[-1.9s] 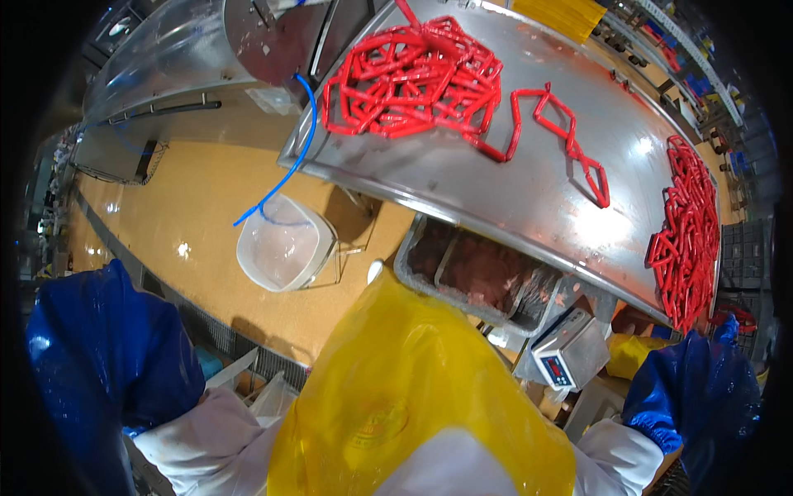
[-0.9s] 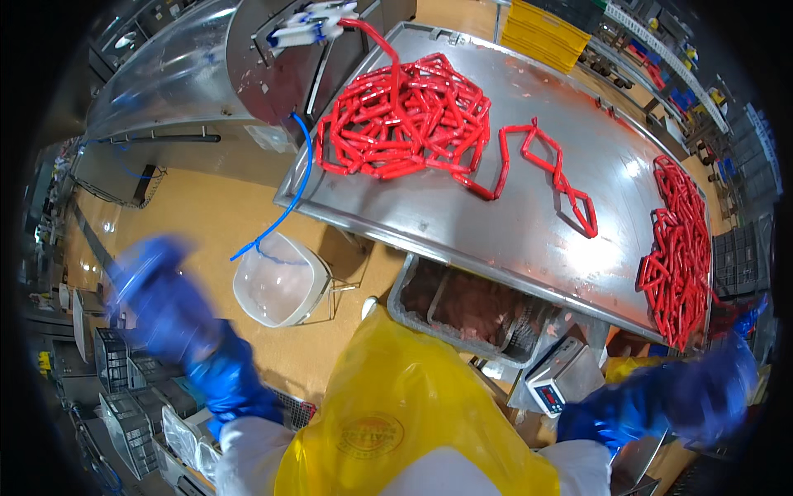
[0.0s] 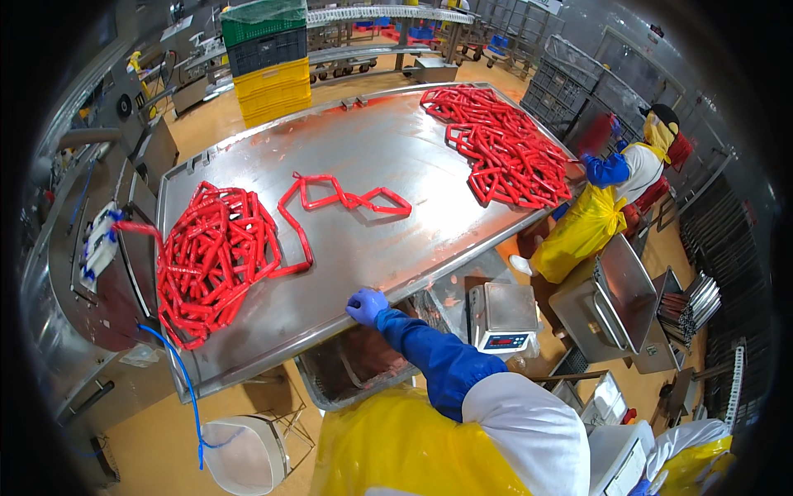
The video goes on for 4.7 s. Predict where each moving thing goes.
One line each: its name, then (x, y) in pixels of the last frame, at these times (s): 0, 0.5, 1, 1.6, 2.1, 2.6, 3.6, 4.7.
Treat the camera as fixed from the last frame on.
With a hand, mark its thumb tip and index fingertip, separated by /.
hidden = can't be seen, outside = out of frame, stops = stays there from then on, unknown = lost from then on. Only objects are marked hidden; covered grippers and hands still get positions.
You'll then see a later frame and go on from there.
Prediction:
right hand: (349, 308)/(352, 307) (354, 309)/(358, 306) (354, 301)/(359, 298) (356, 299)/(361, 296) (325, 331)/(333, 332) (368, 443)/(349, 439) (353, 311)/(354, 302) (293, 398)/(283, 382)

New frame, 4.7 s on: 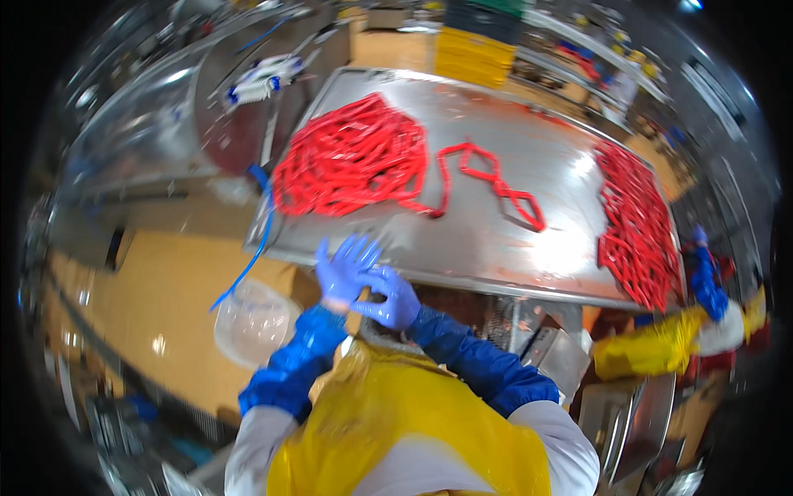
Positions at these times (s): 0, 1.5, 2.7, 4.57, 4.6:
long chain of red sausages: (353, 161) (355, 158) (351, 182) (356, 160) (357, 160)
left hand: (324, 243)/(356, 238) (399, 188)/(402, 196) (409, 230)/(419, 238) (377, 229)/(370, 223) (381, 226)/(374, 220)
right hand: (361, 308)/(363, 289) (410, 231)/(421, 218) (439, 318)/(427, 319) (587, 279)/(575, 285) (580, 278)/(566, 284)

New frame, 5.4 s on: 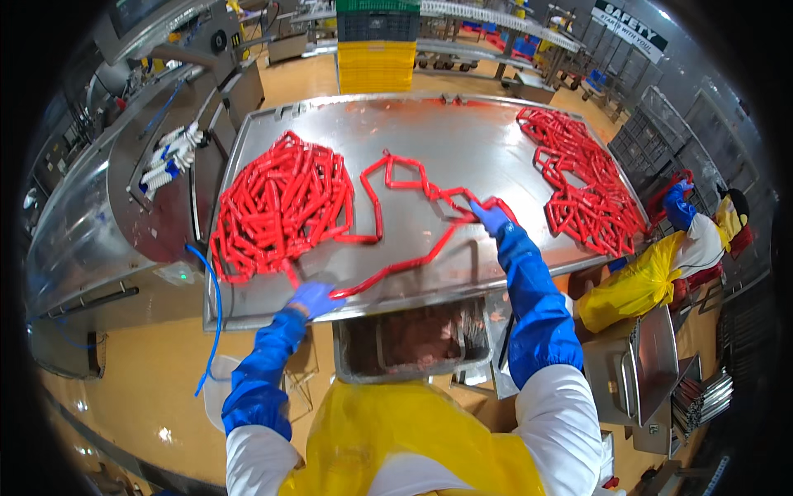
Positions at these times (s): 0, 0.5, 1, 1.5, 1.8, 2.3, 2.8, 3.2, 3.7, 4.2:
long chain of red sausages: (285, 208) (290, 220) (287, 224) (290, 227) (286, 222) (273, 217) (277, 212) (270, 216) (272, 217) (282, 207)
left hand: (343, 300)/(330, 295) (404, 311)/(399, 301) (395, 319)/(390, 308) (411, 308)/(411, 311) (404, 305)/(405, 312) (402, 264)/(408, 259) (412, 279)/(412, 276) (402, 287)/(401, 287) (402, 300)/(402, 307) (336, 244)/(342, 253)
right hand: (473, 207)/(478, 215) (424, 291)/(416, 302) (422, 285)/(428, 292) (414, 308)/(417, 317) (402, 312)/(402, 311) (408, 261)/(408, 243) (422, 297)/(415, 308) (422, 307)/(412, 326) (403, 320)/(399, 322) (420, 328)/(420, 326)

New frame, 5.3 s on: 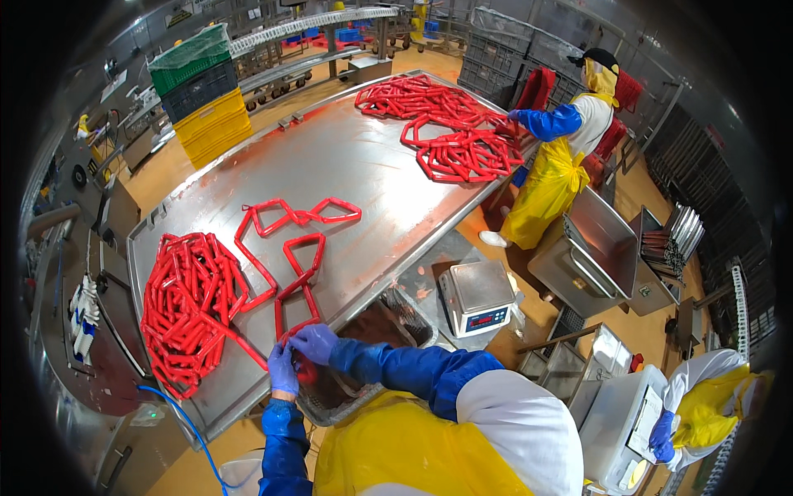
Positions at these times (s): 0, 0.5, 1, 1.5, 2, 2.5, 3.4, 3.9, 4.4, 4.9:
long chain of red sausages: (196, 308) (185, 315) (180, 311) (194, 299) (257, 211) (308, 141) stops
left hand: (288, 348)/(290, 344) (289, 362)/(282, 357) (119, 268)/(107, 266) (188, 319)/(177, 327) (266, 226)/(250, 217) (191, 409)/(185, 405) (164, 422)/(165, 420) (263, 473)/(273, 473) (349, 472)/(344, 466) (297, 470)/(289, 473)
right hand: (290, 346)/(294, 346) (284, 368)/(283, 363) (341, 290)/(346, 283) (353, 294)/(355, 289) (351, 295)/(353, 291) (350, 292)/(356, 289) (382, 372)/(394, 374) (305, 421)/(312, 415) (413, 387)/(404, 386) (321, 309)/(326, 306)

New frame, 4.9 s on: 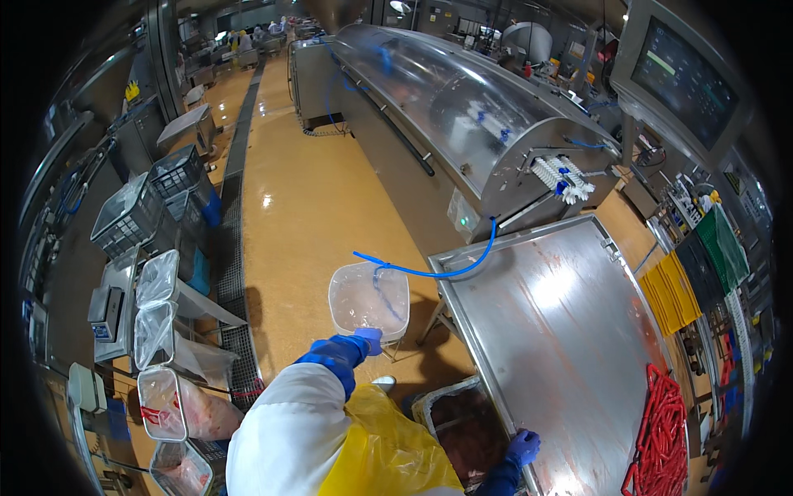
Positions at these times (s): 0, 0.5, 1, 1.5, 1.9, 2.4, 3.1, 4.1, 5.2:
long chain of red sausages: hidden hidden hidden hidden (585, 250) (585, 250) (550, 290) (572, 354) (520, 343)
left hand: (378, 347)/(375, 335) (378, 351)/(375, 341) (381, 350)/(379, 340) (378, 350)/(375, 340) (380, 349)/(374, 337) (445, 242)/(445, 241) (467, 296)/(472, 298) (476, 433)/(487, 434) (509, 372)/(514, 365)
right hand: (526, 431)/(526, 435) (523, 432)/(526, 437) (525, 433)/(527, 438) (522, 434)/(523, 439) (522, 433)/(524, 438) (524, 434)/(525, 440) (510, 346)/(505, 350) (491, 472)/(482, 467) (643, 399)/(633, 407)

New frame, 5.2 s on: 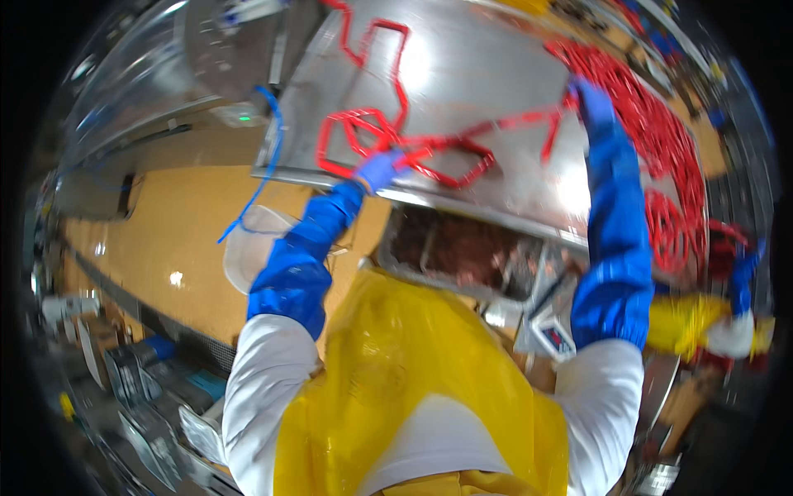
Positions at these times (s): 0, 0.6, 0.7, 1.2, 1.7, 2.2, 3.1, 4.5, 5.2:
long chain of red sausages: (394, 134) (440, 109) (443, 113) (432, 106) (417, 107) (426, 101) (413, 97) (418, 75) (415, 69)
left hand: (413, 166)/(413, 155) (477, 185)/(478, 169) (462, 171)/(459, 158) (412, 141)/(409, 136) (489, 202)/(485, 189) (489, 215)/(494, 206) (489, 216)/(495, 203) (505, 175)/(504, 174) (510, 183)/(497, 192)
right hand: (579, 81)/(576, 95) (505, 174)/(502, 183) (517, 176)/(514, 183) (555, 131)/(551, 143) (550, 221)/(539, 221) (559, 216)/(546, 209) (516, 193)/(507, 204) (497, 187)/(503, 181) (500, 206)/(499, 201)

